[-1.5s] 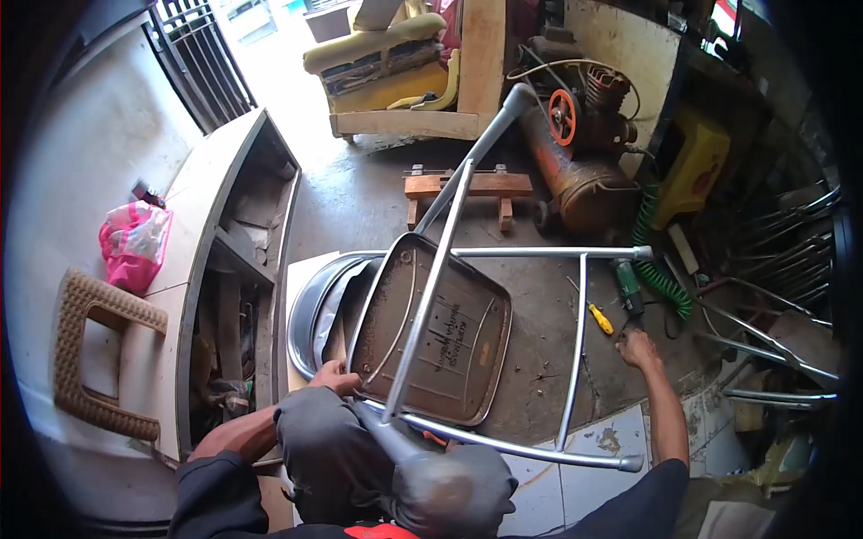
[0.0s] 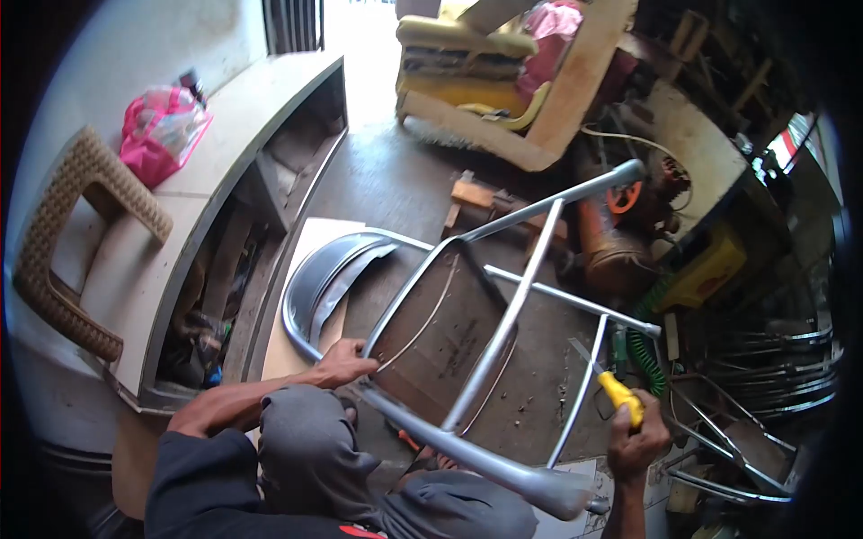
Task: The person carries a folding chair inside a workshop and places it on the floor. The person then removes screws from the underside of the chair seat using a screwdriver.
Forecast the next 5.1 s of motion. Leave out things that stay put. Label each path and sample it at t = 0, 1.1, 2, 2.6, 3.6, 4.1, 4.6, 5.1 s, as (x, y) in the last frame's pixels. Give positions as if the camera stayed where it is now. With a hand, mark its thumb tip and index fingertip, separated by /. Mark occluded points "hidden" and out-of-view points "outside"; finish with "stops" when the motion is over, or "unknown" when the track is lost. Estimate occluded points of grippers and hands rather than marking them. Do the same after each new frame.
metal folding chair with brown seat: (445, 340) (432, 324) stops
yellow-handled screwdriver: (610, 384) (428, 369) (416, 359) (417, 367) (410, 362) (416, 366) (414, 363) (419, 372)
right hand: (623, 407)/(631, 390) (465, 400)/(472, 380) (443, 386)/(446, 365) (443, 393)/(445, 376) (433, 388)/(439, 375) (438, 388)/(446, 375) (434, 381)/(446, 372) (433, 387)/(443, 384)

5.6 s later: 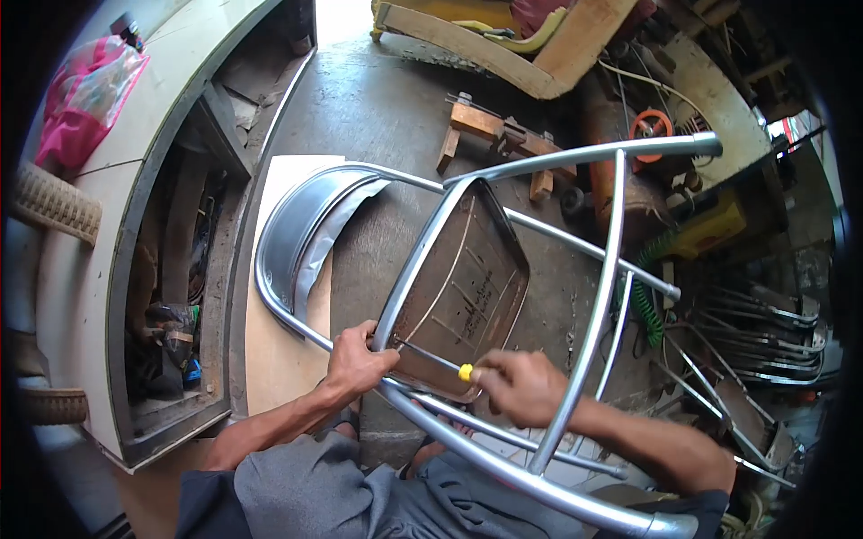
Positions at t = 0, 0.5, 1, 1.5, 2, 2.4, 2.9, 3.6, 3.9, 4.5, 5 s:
yellow-handled screwdriver: (467, 373) (466, 369) (469, 371) (468, 366) (468, 374) (469, 365) (469, 371) (473, 371) (470, 370) (470, 371) (666, 368)
left hand: (390, 353)/(384, 343) (387, 353)/(383, 346) (389, 350)/(386, 343) (391, 353)/(384, 348) (388, 354)/(388, 347) (389, 353)/(388, 346) (388, 354)/(387, 347) (391, 355)/(389, 346) (390, 355)/(390, 346) (391, 356)/(390, 346) (465, 212)/(447, 208)
right hand: (481, 378)/(488, 378) (481, 384)/(481, 360) (487, 389)/(480, 368) (494, 384)/(489, 363) (482, 393)/(484, 370) (494, 386)/(489, 362) (485, 380)/(486, 360) (485, 398)/(494, 362) (487, 393)/(481, 371) (488, 385)/(488, 366) (652, 380)/(660, 378)

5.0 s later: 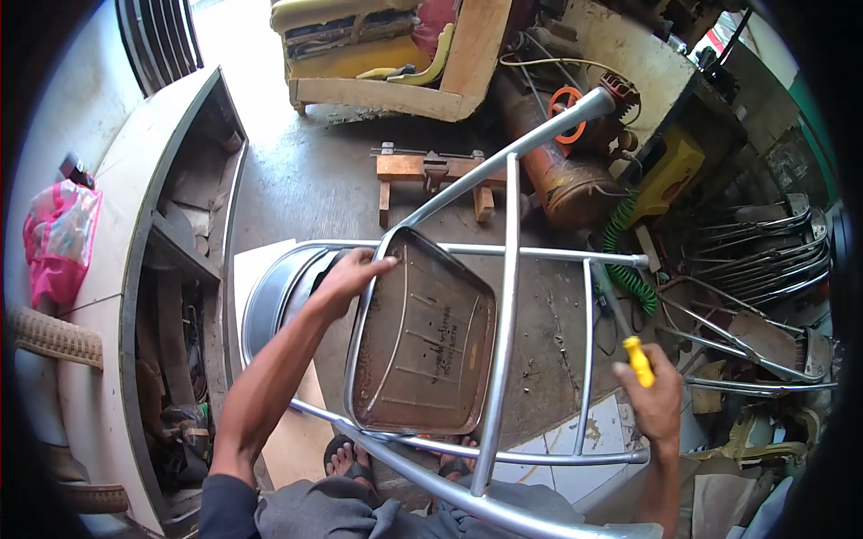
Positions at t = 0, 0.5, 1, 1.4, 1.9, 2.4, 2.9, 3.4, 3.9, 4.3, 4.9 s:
metal folding chair with brown seat: (429, 337) (432, 339) (447, 344) (449, 345) (445, 340) (431, 341) (431, 339) (433, 342) (433, 346) (430, 341) (427, 338)
yellow-handled screwdriver: (634, 350) (609, 384) (595, 321) (592, 318) (600, 321) (597, 324) (595, 326) (594, 328) (680, 457) (530, 390) (655, 449)
left hand: (391, 267)/(381, 265) (395, 255)/(394, 256) (382, 254)/(381, 248) (380, 254)/(382, 249) (393, 257)/(400, 247) (390, 258)/(396, 249) (388, 262)/(395, 260) (387, 261)/(392, 259) (385, 258)/(393, 263) (383, 260)/(384, 264) (393, 261)/(396, 264)
right hand: (619, 368)/(632, 361) (604, 392)/(610, 388) (584, 325)/(580, 335) (582, 318)/(581, 325) (585, 321)/(583, 331) (581, 322)/(582, 333) (580, 327)/(578, 334) (579, 330)/(579, 337) (677, 437)/(675, 436) (520, 387)/(527, 391) (650, 438)/(647, 439)

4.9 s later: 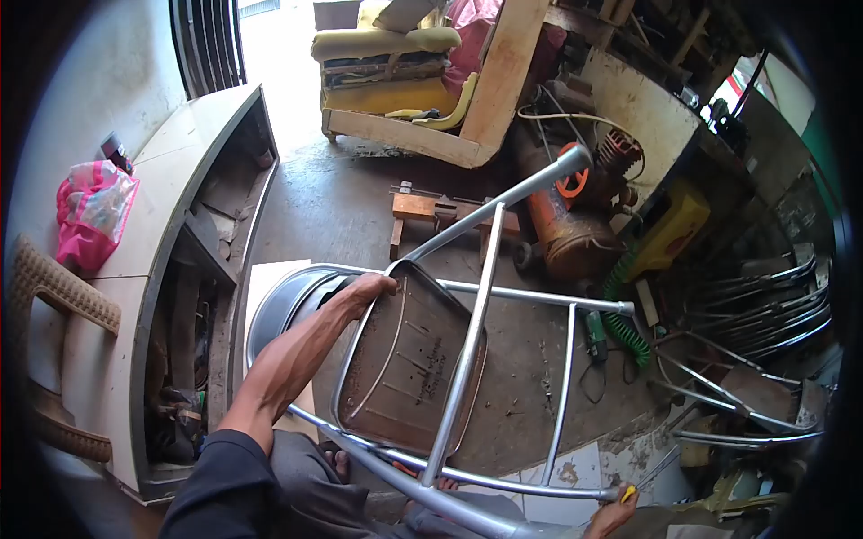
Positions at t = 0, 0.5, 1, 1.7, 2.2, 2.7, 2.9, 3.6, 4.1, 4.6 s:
yellow-handled screwdriver: (628, 495) (524, 367) (416, 279) (413, 276) (413, 280) (416, 282) (418, 283) (442, 293) (442, 287) (433, 287)
left hand: (394, 291)/(397, 294) (399, 285)/(405, 292) (400, 272)/(405, 284) stops
right hand: (623, 484)/(621, 485) (513, 363)/(513, 371) (401, 282)/(409, 278) (400, 276)/(409, 269) (402, 279)/(412, 278) (400, 277)/(410, 286) (399, 277)/(410, 289) (455, 299)/(449, 290) (448, 297)/(442, 290) (448, 291)/(446, 291)

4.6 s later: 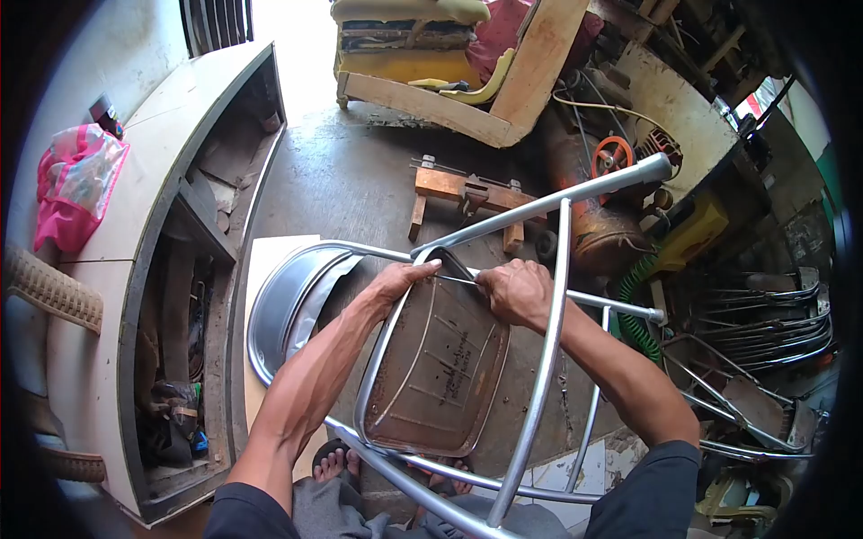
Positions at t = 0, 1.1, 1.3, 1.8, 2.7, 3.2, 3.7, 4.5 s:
right hand: (494, 288)/(489, 287) (492, 282)/(493, 273) (489, 283)/(492, 279) (490, 277)/(485, 263) (498, 294)/(490, 279) (490, 291)/(490, 285) (497, 280)/(493, 276) (499, 282)/(494, 273)

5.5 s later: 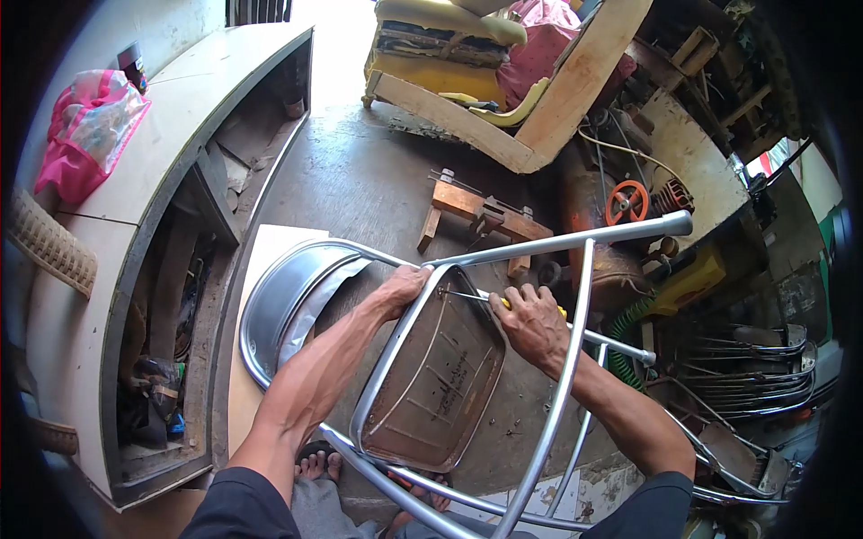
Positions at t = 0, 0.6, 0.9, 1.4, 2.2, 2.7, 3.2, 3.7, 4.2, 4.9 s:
yellow-handled screwdriver: (502, 302) (492, 301) (497, 293) (501, 294) (518, 310) (535, 332) (548, 344) (508, 335) (480, 301) (464, 321)
left hand: (431, 267)/(436, 286) (441, 266)/(430, 289) (452, 273)/(436, 291) (450, 272)/(438, 287) (447, 284)/(449, 285) (449, 286)/(447, 285) (451, 280)/(442, 277) (451, 292)/(437, 272) (436, 256)/(459, 277) (442, 259)/(461, 273)
right hand: (507, 312)/(502, 299) (510, 310)/(507, 308) (505, 305)/(505, 295) (511, 300)/(504, 291) (532, 326)/(530, 317) (547, 348)/(544, 333) (557, 360)/(555, 352) (495, 335)/(499, 334) (466, 289)/(476, 281) (452, 306)/(461, 293)

